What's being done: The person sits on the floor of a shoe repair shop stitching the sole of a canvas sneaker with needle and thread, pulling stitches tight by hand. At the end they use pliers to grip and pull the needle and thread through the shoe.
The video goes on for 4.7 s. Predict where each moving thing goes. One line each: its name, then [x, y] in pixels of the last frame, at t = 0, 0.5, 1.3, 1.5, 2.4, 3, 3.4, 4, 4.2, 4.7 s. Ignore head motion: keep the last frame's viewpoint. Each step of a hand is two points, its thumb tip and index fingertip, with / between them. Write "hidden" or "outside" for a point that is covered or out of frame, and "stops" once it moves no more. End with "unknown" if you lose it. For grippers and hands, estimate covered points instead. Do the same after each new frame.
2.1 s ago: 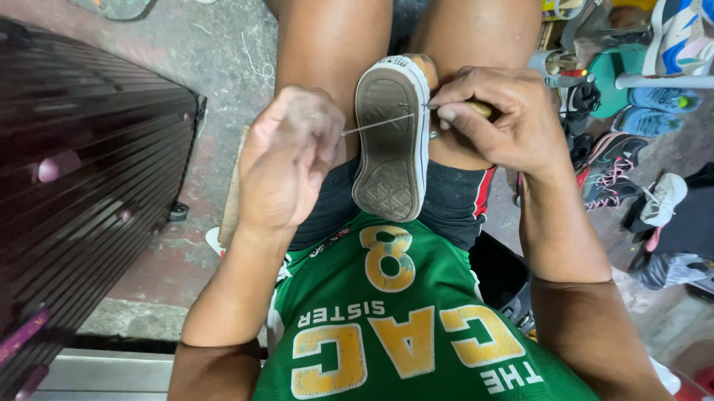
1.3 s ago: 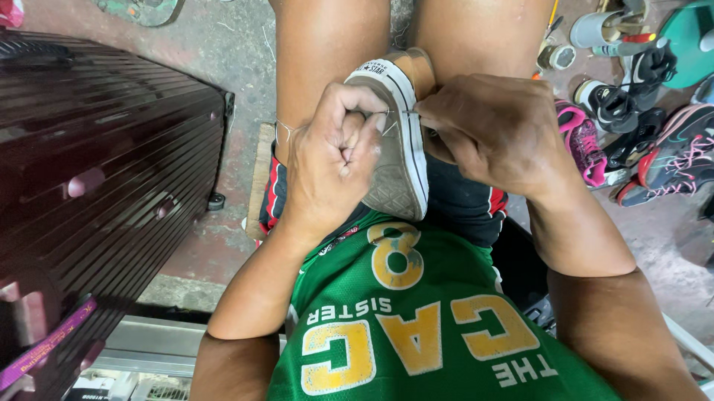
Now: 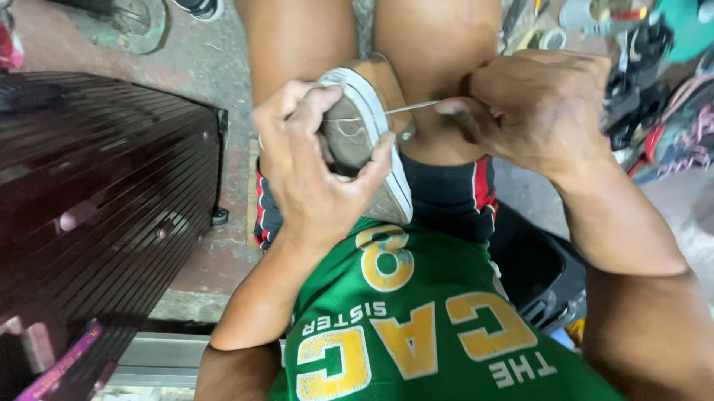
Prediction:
tan canvas sneaker: [371, 136] [394, 127] [354, 144] [354, 144] [354, 144] [362, 151] [358, 154] [350, 137] [357, 135] [340, 147]
wooden-handled stitching awl: [460, 100] [449, 101] [430, 102] [409, 77] [414, 82] [447, 134] [403, 133] [411, 127] [414, 125] [390, 125]
white thread: [399, 109] [430, 121] [314, 139] [305, 140] [314, 142] [366, 154] [343, 147] [391, 61] [391, 54] [326, 134]
left hand: [387, 136]/[330, 90] [406, 134]/[412, 124] [278, 159]/[276, 123] [268, 158]/[273, 134] [271, 166]/[277, 143] [359, 160]/[352, 87] [376, 168]/[321, 88] [370, 153]/[287, 56] [372, 155]/[287, 36] [311, 166]/[273, 117]
right hand: [439, 107]/[496, 108] [431, 131]/[486, 119] [394, 107]/[398, 103] [389, 75]/[365, 54] [392, 93]/[395, 85] [406, 152]/[401, 141] [366, 154]/[378, 136] [532, 38]/outside [430, 116]/[408, 71] [349, 166]/[349, 92]

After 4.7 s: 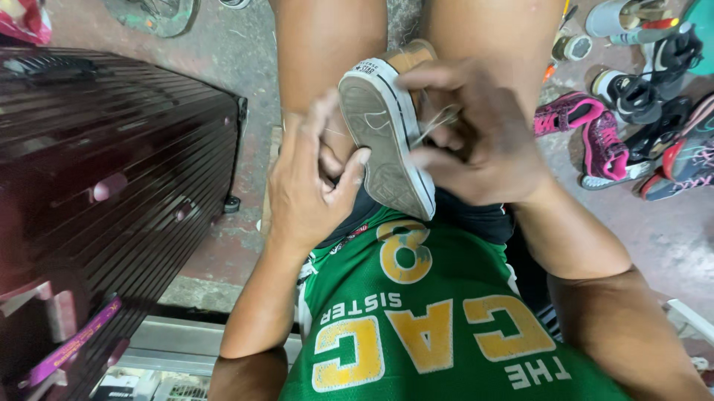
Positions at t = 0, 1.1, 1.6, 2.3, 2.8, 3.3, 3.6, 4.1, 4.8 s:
tan canvas sneaker: [388, 134] [399, 121] [405, 120] [399, 106] [402, 121] [401, 124] [406, 121] [400, 118] [407, 110]
wooden-handled stitching awl: [448, 114] [437, 97] [432, 93] [423, 86] [443, 100] [483, 123] [441, 104] [472, 117] [430, 47]
white thread: [375, 120] [323, 114] [372, 110] [387, 93] [360, 102] [375, 104] [380, 101] [397, 107] [377, 85]
left hand: [355, 152]/[327, 99] [246, 116]/[227, 138] [385, 121]/[350, 103] [370, 88]/[343, 127] [320, 90]/[324, 123] [387, 118]/[368, 93] [389, 116]/[371, 92] [389, 115]/[360, 95] [395, 104]/[334, 93]
right hand: [401, 152]/[411, 78] [386, 124]/[392, 78] [450, 110]/[441, 56] [413, 93]/[405, 59] [414, 110]/[429, 90] [444, 135]/[445, 114] [426, 111]/[430, 89] [440, 124]/[444, 107] [405, 51]/[426, 74]

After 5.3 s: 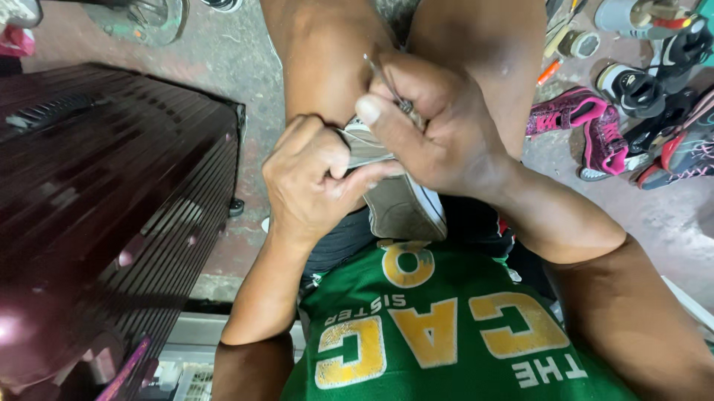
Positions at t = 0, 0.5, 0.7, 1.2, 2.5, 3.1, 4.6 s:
tan canvas sneaker: [393, 169] [423, 210] [430, 233] [431, 224] [407, 201] [407, 209] [417, 199]
wooden-handled stitching awl: [408, 109] [567, 179] [706, 151] hidden [435, 207] [471, 183] [491, 188]
white thread: [357, 138] [492, 156] [538, 132] [494, 128] [463, 158] [463, 158] [391, 236]
left hand: [397, 172]/[333, 170] [442, 217]/[381, 159] [436, 237]/[395, 187] [428, 240]/[407, 205] [413, 214]/[389, 161] [417, 211]/[393, 160] [346, 239]/[342, 235]
right hand: [363, 110]/[398, 126] [611, 133]/[581, 156] [708, 121]/[676, 134] [586, 200]/[565, 192] [450, 222]/[431, 204] [455, 183]/[442, 185] [453, 195]/[457, 189]

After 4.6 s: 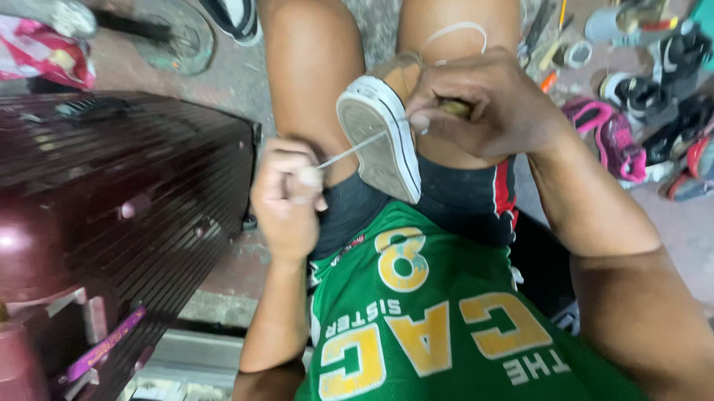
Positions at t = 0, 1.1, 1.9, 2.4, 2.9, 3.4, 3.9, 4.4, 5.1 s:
tan canvas sneaker: [382, 127] [380, 117] [391, 108] [411, 109] [393, 118] [403, 117] [395, 118] [396, 120] [401, 120]
wooden-handled stitching awl: [450, 108] [405, 123] [481, 90] [472, 118] [434, 129] [446, 128] [456, 134] [496, 129] hidden
white thread: [351, 150] [369, 128] [422, 102] [437, 117] [380, 126] [423, 117] [409, 132] [436, 137] [424, 120]
left hand: [312, 163]/[310, 162] [359, 135]/[346, 119] [406, 131]/[355, 98] [422, 133]/[423, 119] [329, 127]/[315, 110] [411, 122]/[408, 104] [376, 122]/[370, 124] [363, 141]/[356, 109] [424, 168]/[380, 76]
right hand: [416, 121]/[418, 112] [406, 131]/[418, 124] [447, 98]/[498, 96] [442, 126]/[494, 117] [420, 123]/[421, 107] [419, 121]/[428, 109] [432, 140]/[444, 128] [470, 144]/[480, 134] [438, 113]/[442, 108]

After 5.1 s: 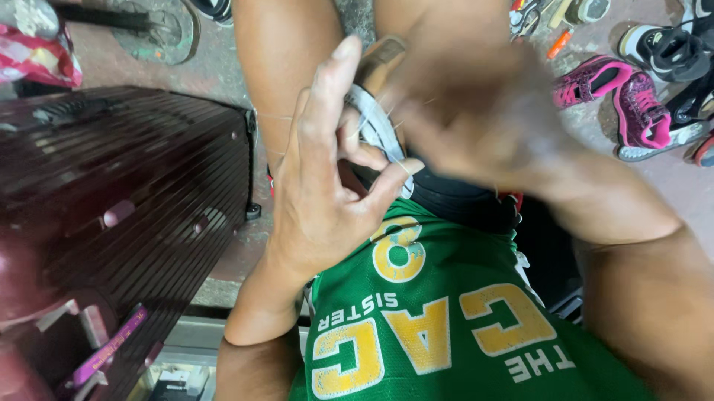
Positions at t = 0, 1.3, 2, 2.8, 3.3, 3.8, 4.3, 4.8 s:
tan canvas sneaker: [374, 116] [354, 121] [352, 112] [350, 118] [330, 107] [349, 114] [355, 112] [345, 110]
wooden-handled stitching awl: hidden [389, 122] [387, 108] [391, 111] [371, 110] [392, 123] [404, 66] [434, 62]
white thread: [396, 117] [334, 145] [291, 135] [325, 142] [303, 110] [331, 126] [322, 125] [364, 112]
left hand: [405, 165]/[338, 70] [284, 176]/[292, 172] [220, 146]/[203, 184] [325, 136]/[290, 166] [277, 96]/[264, 140] [306, 135]/[295, 124] [333, 126]/[301, 105] [337, 125]/[296, 129]
right hand: [412, 107]/[418, 100] [348, 151]/[350, 101] [342, 128]/[337, 86] [371, 110]/[363, 99] [356, 103]/[351, 90] [370, 118]/[345, 87] [400, 98]/[389, 43] [395, 86]/[410, 104]

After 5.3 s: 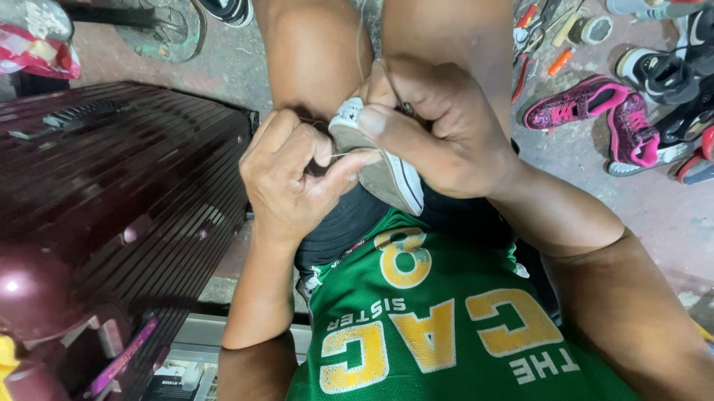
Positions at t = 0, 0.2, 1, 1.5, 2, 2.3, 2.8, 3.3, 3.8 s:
tan canvas sneaker: [382, 143] [372, 132] [387, 163] [385, 161] [378, 154] [365, 157] [358, 166] [384, 145] [396, 141]
wooden-handled stitching awl: [406, 108] [405, 37] [499, 222] [448, 207] [417, 177] [423, 157] [427, 143] [457, 130] [470, 129]
white thread: [348, 154] [352, 138] [259, 141] [271, 132] [265, 124] [265, 124] [265, 124] [324, 167] [281, 160]
left hand: [374, 154]/[316, 162] [374, 139]/[317, 142] [392, 195]/[339, 133] [393, 193]/[344, 132] [392, 181]/[342, 114] [386, 174]/[329, 108] [385, 175]/[323, 109] [270, 178]/[274, 168] [352, 198]/[323, 174]
right hand: [376, 110]/[398, 131] [370, 46]/[403, 87] [450, 191]/[443, 187] [429, 196]/[405, 182] [433, 187]/[406, 171] [422, 161]/[393, 147] [400, 141]/[397, 141] [427, 132]/[433, 129] [439, 130]/[447, 126]

